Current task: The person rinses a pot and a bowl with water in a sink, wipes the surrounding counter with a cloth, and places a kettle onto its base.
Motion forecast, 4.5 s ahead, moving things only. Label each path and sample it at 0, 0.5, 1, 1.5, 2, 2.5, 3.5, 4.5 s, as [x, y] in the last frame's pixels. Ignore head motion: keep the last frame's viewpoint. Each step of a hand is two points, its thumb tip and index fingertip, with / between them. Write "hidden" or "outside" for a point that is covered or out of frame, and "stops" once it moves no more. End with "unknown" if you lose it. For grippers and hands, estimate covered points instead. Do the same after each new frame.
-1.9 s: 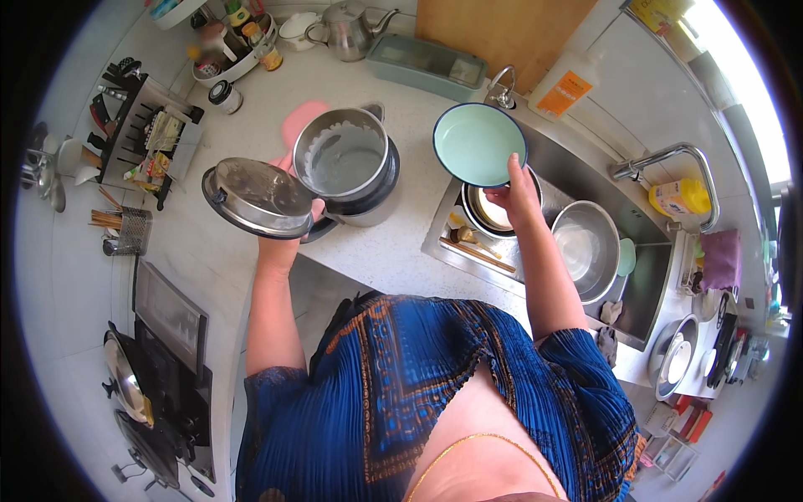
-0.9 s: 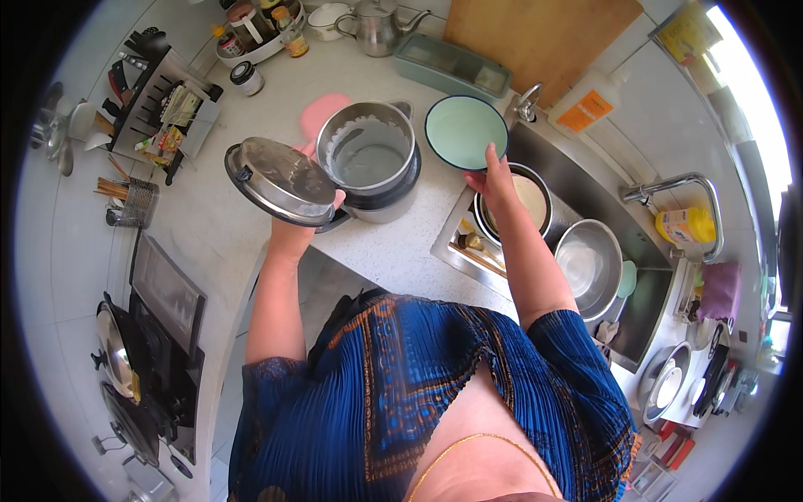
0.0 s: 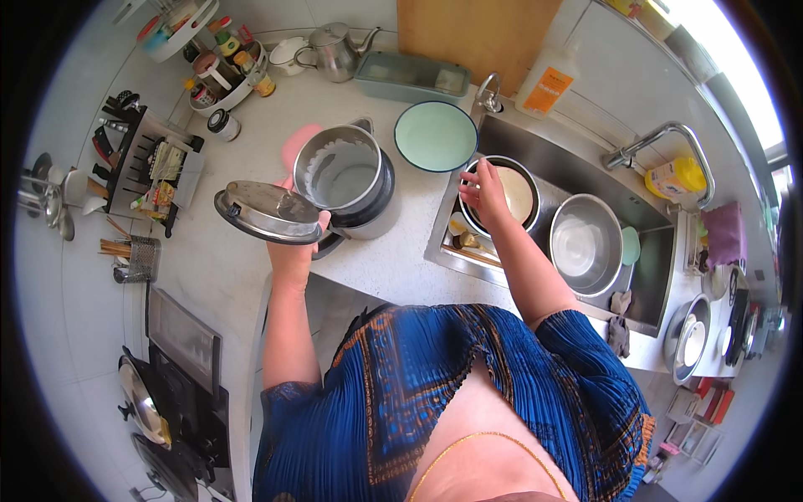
green enamel bowl with blue rim: [435, 137] [435, 137] [438, 140] [454, 114] [381, 72] [354, 77] [433, 81] [438, 145]
black and steel kettle lid: [269, 212] [276, 218] [285, 216] [287, 212] [294, 205] [296, 207] [288, 215] [269, 238]
right hand: [481, 160]/[478, 161] [470, 149]/[470, 152] [464, 142]/[459, 147] [499, 111]/[482, 126] [427, 49]/[419, 60] [386, 50]/[393, 43] [475, 86]/[465, 84] [468, 151]/[465, 157]

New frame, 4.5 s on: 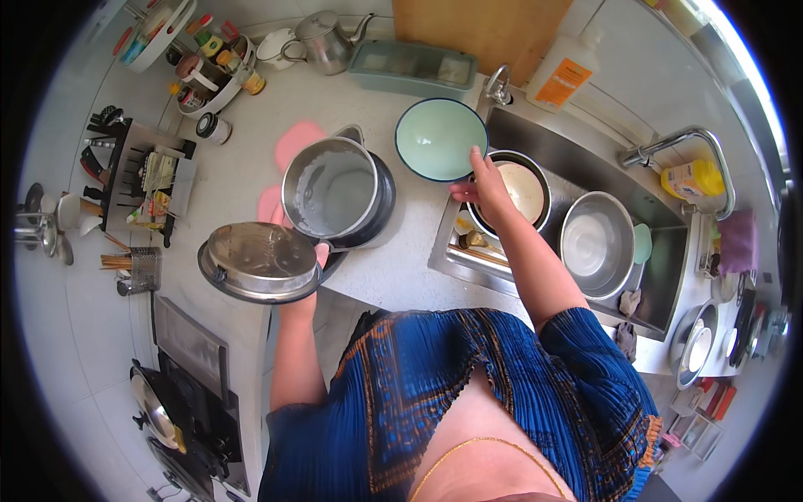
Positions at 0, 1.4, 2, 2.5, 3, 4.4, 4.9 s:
green enamel bowl with blue rim: [442, 141] [437, 145] [437, 145] [437, 145] [437, 145] [473, 141] [388, 73]
black and steel kettle lid: [260, 262] hidden [250, 277] [249, 277] [248, 278] [280, 257] [294, 236]
right hand: [474, 148]/[471, 152] [492, 97]/[488, 96] [515, 100]/[505, 89] [515, 101]/[505, 92] [515, 110]/[506, 97] [516, 127]/[502, 141] [438, 49]/[431, 48]

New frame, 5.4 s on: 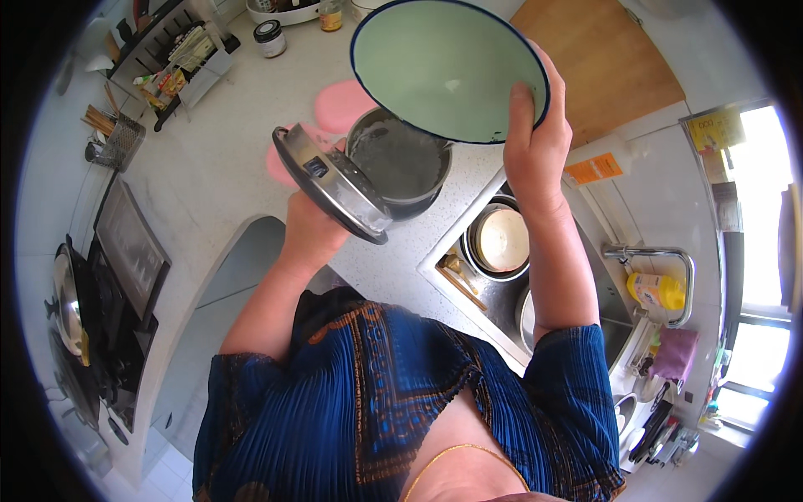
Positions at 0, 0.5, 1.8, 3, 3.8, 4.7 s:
green enamel bowl with blue rim: [449, 72] [519, 155] [483, 158] stops
steel and black electric kettle: [400, 166] [400, 166] [400, 166] [425, 212] [423, 203] [205, 418]
black and steel kettle lid: [331, 183] [320, 189] [371, 206] [414, 200] [420, 201] [190, 413]
left hand: [369, 203]/[347, 147] [369, 201]/[344, 142] [400, 266]/[373, 197] [429, 178]/[439, 144] [394, 126]/[419, 138] [175, 462]/[154, 408]
right hand: [521, 89]/[533, 48] [547, 180]/[545, 169] [391, 265]/[393, 238] [379, 286]/[396, 250] [403, 285]/[429, 254] [261, 425]/[259, 383]

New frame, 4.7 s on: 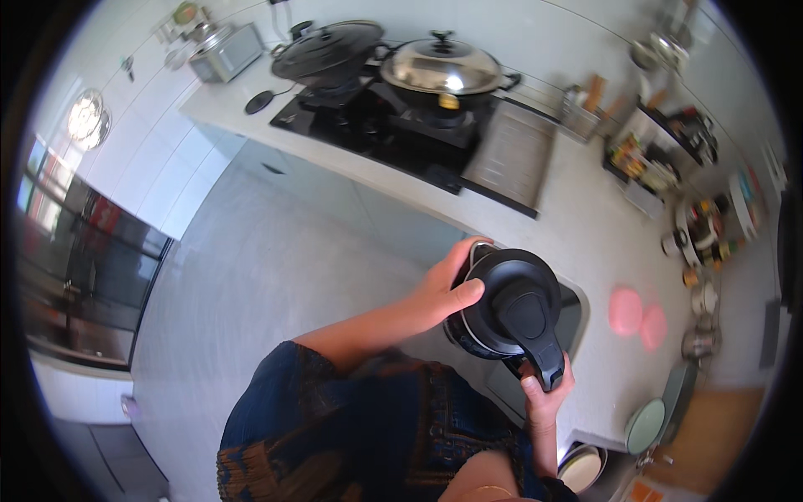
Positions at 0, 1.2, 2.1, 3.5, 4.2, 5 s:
steel and black electric kettle: [492, 309] [218, 134] [237, 76] [241, 84] stops
black and steel kettle lid: [513, 299] [189, 90] [203, 44] [216, 46] [210, 55] [221, 43]
left hand: [478, 283]/[487, 241] [190, 131]/[204, 131] [221, 62]/[236, 60] [224, 71]/[238, 70] [217, 92]/[226, 93] [203, 52]/[212, 44]
right hand: [521, 375]/[535, 358] [249, 138]/[254, 131] [251, 80]/[259, 77] [247, 88]/[255, 84] [254, 67]/[256, 73] [270, 121]/[274, 120]

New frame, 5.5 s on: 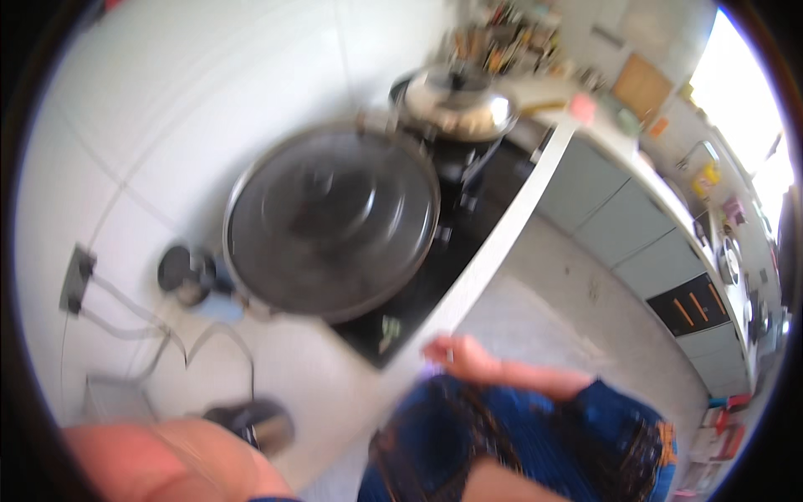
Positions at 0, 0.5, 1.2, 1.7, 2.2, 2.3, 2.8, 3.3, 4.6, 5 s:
right hand: [433, 358]/[428, 352] [519, 348]/[515, 342] [614, 292]/[612, 290] [640, 258]/[639, 256] [669, 250]/[667, 250] [673, 248]/[670, 248] [683, 253]/[685, 251] stops

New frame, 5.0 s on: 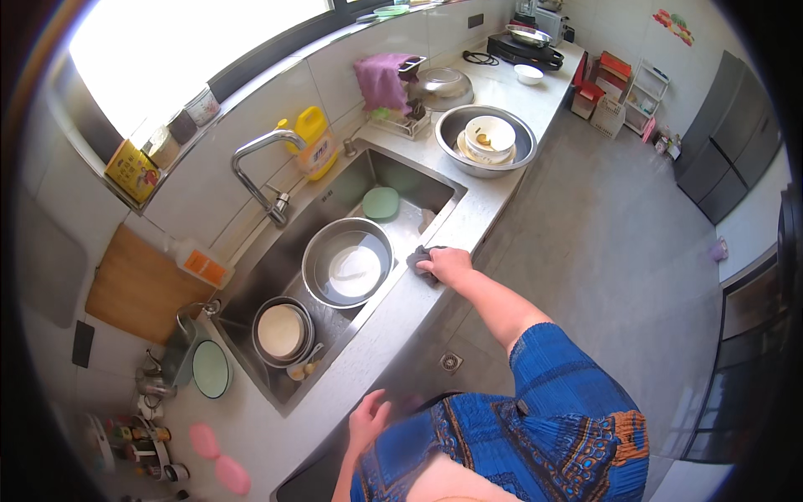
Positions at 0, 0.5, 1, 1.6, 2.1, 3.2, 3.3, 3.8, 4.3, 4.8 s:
left hand: [389, 405]/[382, 393] [390, 405]/[383, 393] [389, 398]/[384, 384] [457, 350]/[453, 336] [564, 276]/[560, 268] [587, 195]/[582, 197] [577, 190]/[574, 190] [664, 177]/[662, 177] [722, 191]/[722, 195] [764, 195]/[766, 200]
right hand: [422, 266]/[435, 262] [420, 266]/[429, 260] [422, 268]/[430, 263] [508, 355]/[506, 344] [592, 283]/[589, 277] [660, 282]/[657, 286] [666, 274]/[664, 277] [677, 264]/[674, 268] [707, 258]/[705, 262] [694, 237]/[689, 241]

